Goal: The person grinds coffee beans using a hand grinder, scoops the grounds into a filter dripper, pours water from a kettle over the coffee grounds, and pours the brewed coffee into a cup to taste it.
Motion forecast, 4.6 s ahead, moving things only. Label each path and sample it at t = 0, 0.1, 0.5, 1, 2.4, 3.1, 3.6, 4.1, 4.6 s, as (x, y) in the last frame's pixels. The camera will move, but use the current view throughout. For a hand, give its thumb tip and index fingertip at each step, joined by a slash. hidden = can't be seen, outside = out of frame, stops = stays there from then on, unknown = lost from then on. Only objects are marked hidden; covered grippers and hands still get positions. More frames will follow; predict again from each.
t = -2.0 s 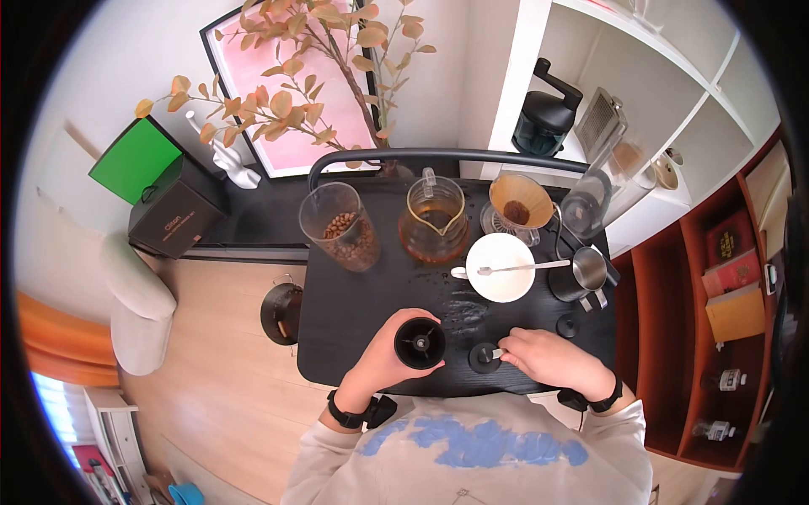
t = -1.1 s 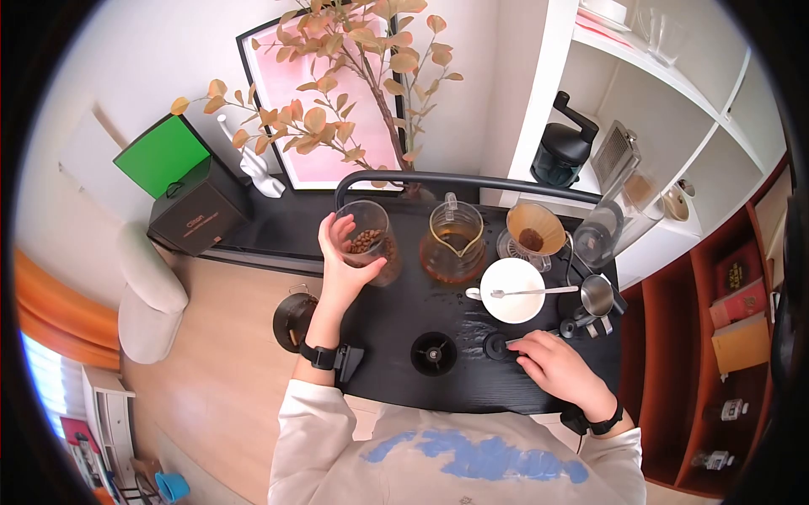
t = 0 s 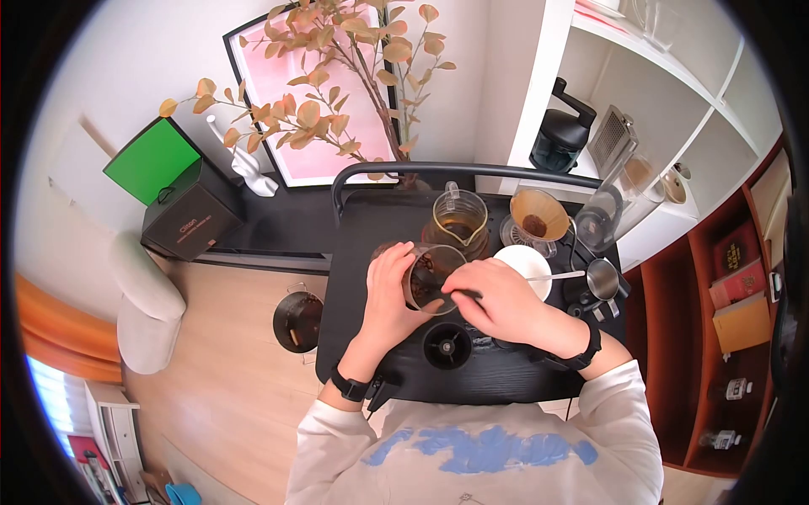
clear jar of coffee beans: (427, 278) (428, 278) (431, 274) (431, 273) (424, 267) (427, 267) (425, 267) (407, 255) (382, 240)
black long-handled coffee scoop: (453, 292) (461, 274) (472, 269) (485, 263) (483, 261) (501, 318) (463, 270) (433, 273) (403, 225)
left hand: (437, 301)/(413, 254) (435, 301)/(412, 253) (433, 298)/(412, 249) (433, 299)/(412, 247) (430, 294)/(400, 240) (434, 293)/(403, 240) (430, 294)/(399, 241) (423, 286)/(381, 229) (401, 265)/(347, 215)
right hand: (458, 298)/(450, 286) (467, 285)/(462, 272) (493, 294)/(487, 285) (512, 266)/(505, 257) (514, 261)/(504, 253) (548, 330)/(536, 329) (487, 275)/(481, 265) (525, 314)/(521, 294) (530, 345)/(528, 326)

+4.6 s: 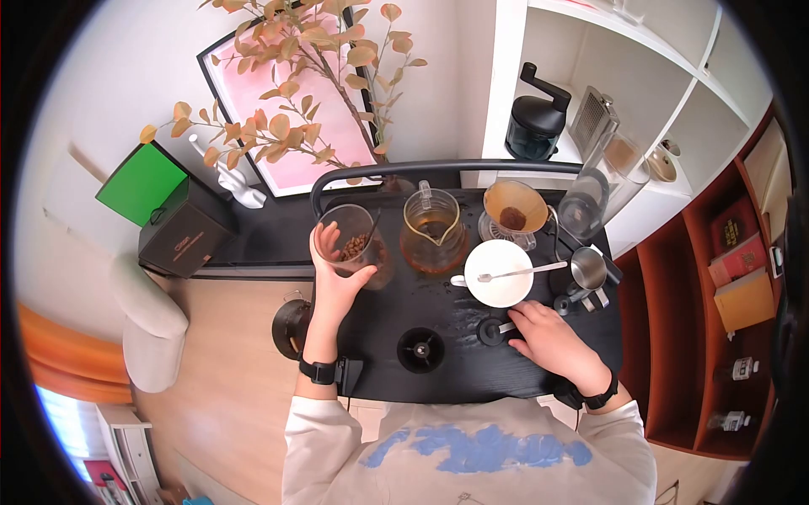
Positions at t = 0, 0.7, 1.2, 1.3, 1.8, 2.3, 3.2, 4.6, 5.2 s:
black hand grinder body: (421, 350) (421, 349) (437, 347) stops
black grinder lid with metal crank: (496, 331) (496, 344) (479, 361) (481, 360) (490, 346) (479, 352) (432, 347) (437, 343) (442, 342)
left hand: (376, 269)/(320, 224) (435, 374)/(417, 312) (458, 366)/(444, 324) (458, 364)/(443, 324) (458, 365)/(444, 325) (457, 364)/(443, 324) (458, 364)/(448, 324) (466, 365)/(447, 336) (466, 369)/(440, 339)
right hand: (514, 341)/(510, 322) (493, 357)/(502, 339) (478, 377)/(496, 361) (482, 370)/(505, 365) (492, 344)/(523, 350) (476, 351)/(504, 350) (436, 343)/(457, 328) (449, 377)/(419, 333) (464, 356)/(425, 343)

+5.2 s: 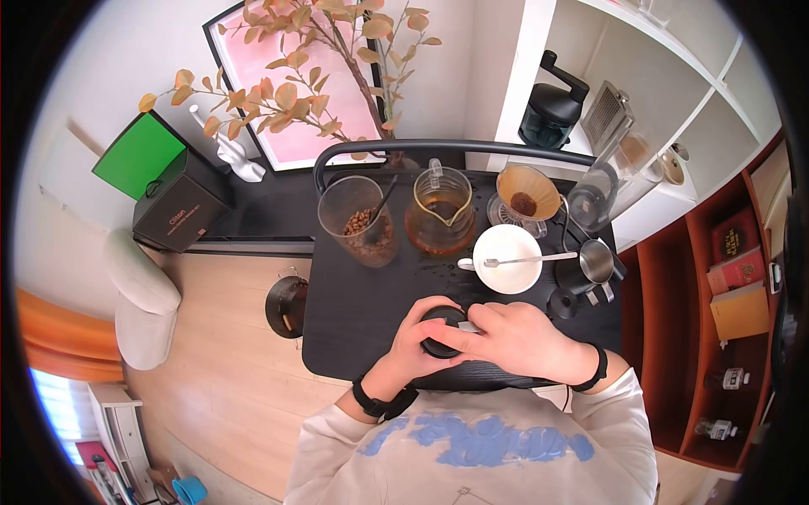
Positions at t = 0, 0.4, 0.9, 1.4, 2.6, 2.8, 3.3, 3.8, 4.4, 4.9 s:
black hand grinder body: (444, 335) (444, 333) (441, 331) (441, 325) (440, 316) (441, 314) (440, 327) (438, 340) (424, 334) (414, 322)
black grinder lid with metal crank: (450, 327) (450, 327) (447, 326) (457, 323) (434, 323) (434, 320) (433, 323) (431, 327) (424, 318) (421, 311)
left hand: (472, 356)/(448, 324) (471, 355)/(450, 325) (470, 350)/(435, 307) (460, 335)/(438, 287) (467, 322)/(434, 287) (465, 327)/(441, 291) (470, 347)/(465, 319) (441, 366)/(459, 326) (451, 349)/(426, 304) (444, 330)/(413, 294)
right hand: (472, 343)/(433, 328) (469, 347)/(435, 330) (466, 359)/(440, 322) (530, 339)/(546, 321) (377, 405)/(366, 399) (357, 394)/(347, 385) (321, 324)/(321, 313) (407, 283)/(394, 264) (437, 327)/(436, 279) (427, 331)/(467, 299)

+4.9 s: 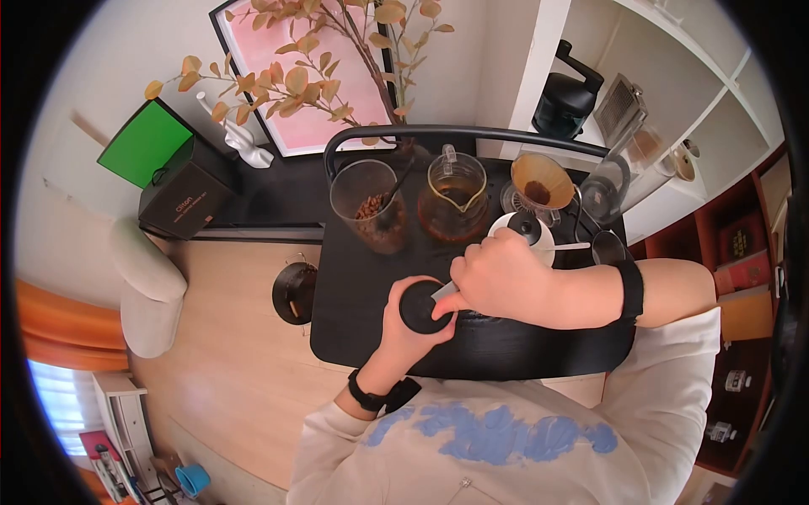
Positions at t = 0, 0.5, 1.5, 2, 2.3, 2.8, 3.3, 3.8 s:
black hand grinder body: (426, 309) (418, 309) (435, 302) (445, 309) (451, 314) (435, 337) (398, 308) (393, 290)
black grinder lid with metal crank: (435, 298) (431, 300) (441, 312) (438, 307) (436, 304) (434, 319) (409, 296) (403, 292)
left hand: (457, 318)/(426, 281) (447, 324)/(423, 279) (462, 309)/(431, 273) (477, 312)/(450, 281) (470, 322)/(455, 295) (440, 366)/(455, 327) (430, 326)/(407, 283) (425, 298)/(391, 266)
right hand: (440, 319)/(481, 287) (500, 278)/(516, 242) (473, 403)/(478, 401) (337, 336)/(333, 324) (338, 271)/(343, 256) (421, 244)/(423, 224) (459, 271)/(478, 221) (478, 355)/(491, 341)

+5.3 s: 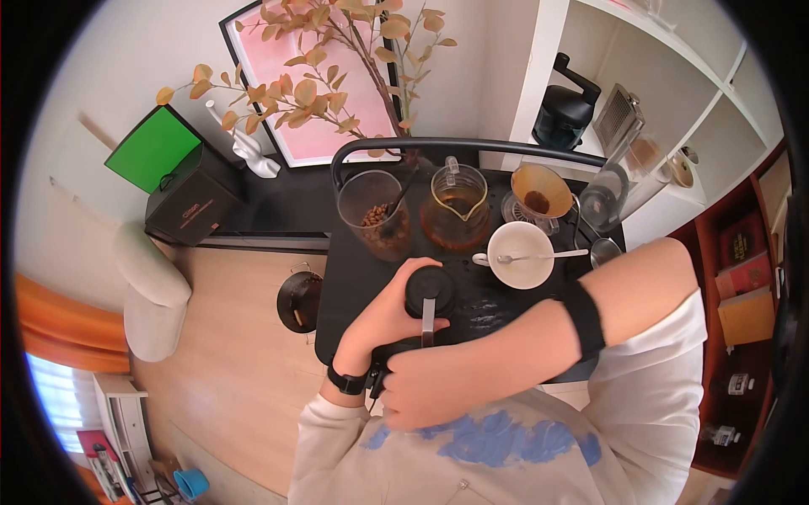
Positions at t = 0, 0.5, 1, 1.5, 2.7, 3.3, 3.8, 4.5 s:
black hand grinder body: (430, 295) (424, 296) (422, 314) (438, 284) (419, 318) (407, 312) (428, 288) hidden
black grinder lid with metal crank: (430, 304) (439, 292) (436, 312) (442, 290) (421, 301) (419, 302) (432, 295) hidden
left hand: (446, 324)/(438, 264) (438, 326)/(441, 273) (447, 330)/(426, 285) (462, 296)/(433, 257) (438, 345)/(433, 295) (434, 319)/(409, 282) (453, 292)/(417, 261) (478, 324)/(470, 303)
right hand: (421, 405)/(409, 399) (526, 294)/(528, 276) (521, 322)/(533, 308) (449, 392)/(457, 387) (446, 218)/(444, 205) (491, 254)/(501, 242) (452, 406)/(459, 390) (335, 308)/(335, 287)

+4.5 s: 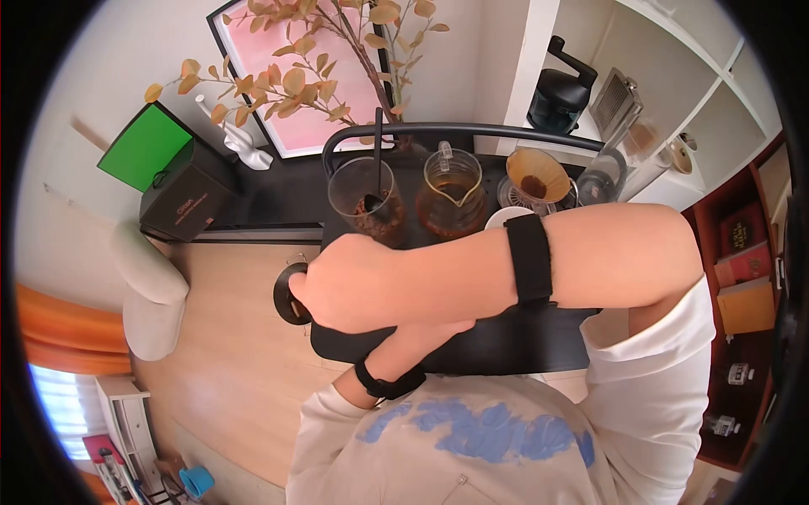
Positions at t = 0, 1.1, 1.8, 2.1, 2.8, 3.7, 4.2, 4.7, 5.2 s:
black hand grinder body: hidden (386, 287) (435, 278) (437, 267) (383, 281) (432, 267) (441, 280) (450, 295) (437, 306)
black grinder lid with metal crank: hidden (398, 283) (430, 287) (430, 273) (392, 262) (425, 269) (424, 283) (422, 296) (423, 308)
left hand: (474, 312)/(466, 291) (416, 294)/(385, 261) (462, 286)/(426, 250) (469, 298)/(444, 256) (412, 285)/(374, 256) (459, 271)/(418, 242) (471, 307)/(469, 289) (462, 315)/(440, 268) (460, 324)/(450, 294)
right hand: (327, 300)/(327, 278) (480, 283)/(492, 268) (383, 396)/(387, 386) (348, 347)/(334, 332) (441, 192)/(448, 181) (361, 375)/(357, 360) (335, 309)/(345, 276) (454, 329)/(432, 270) (427, 332)/(417, 289)

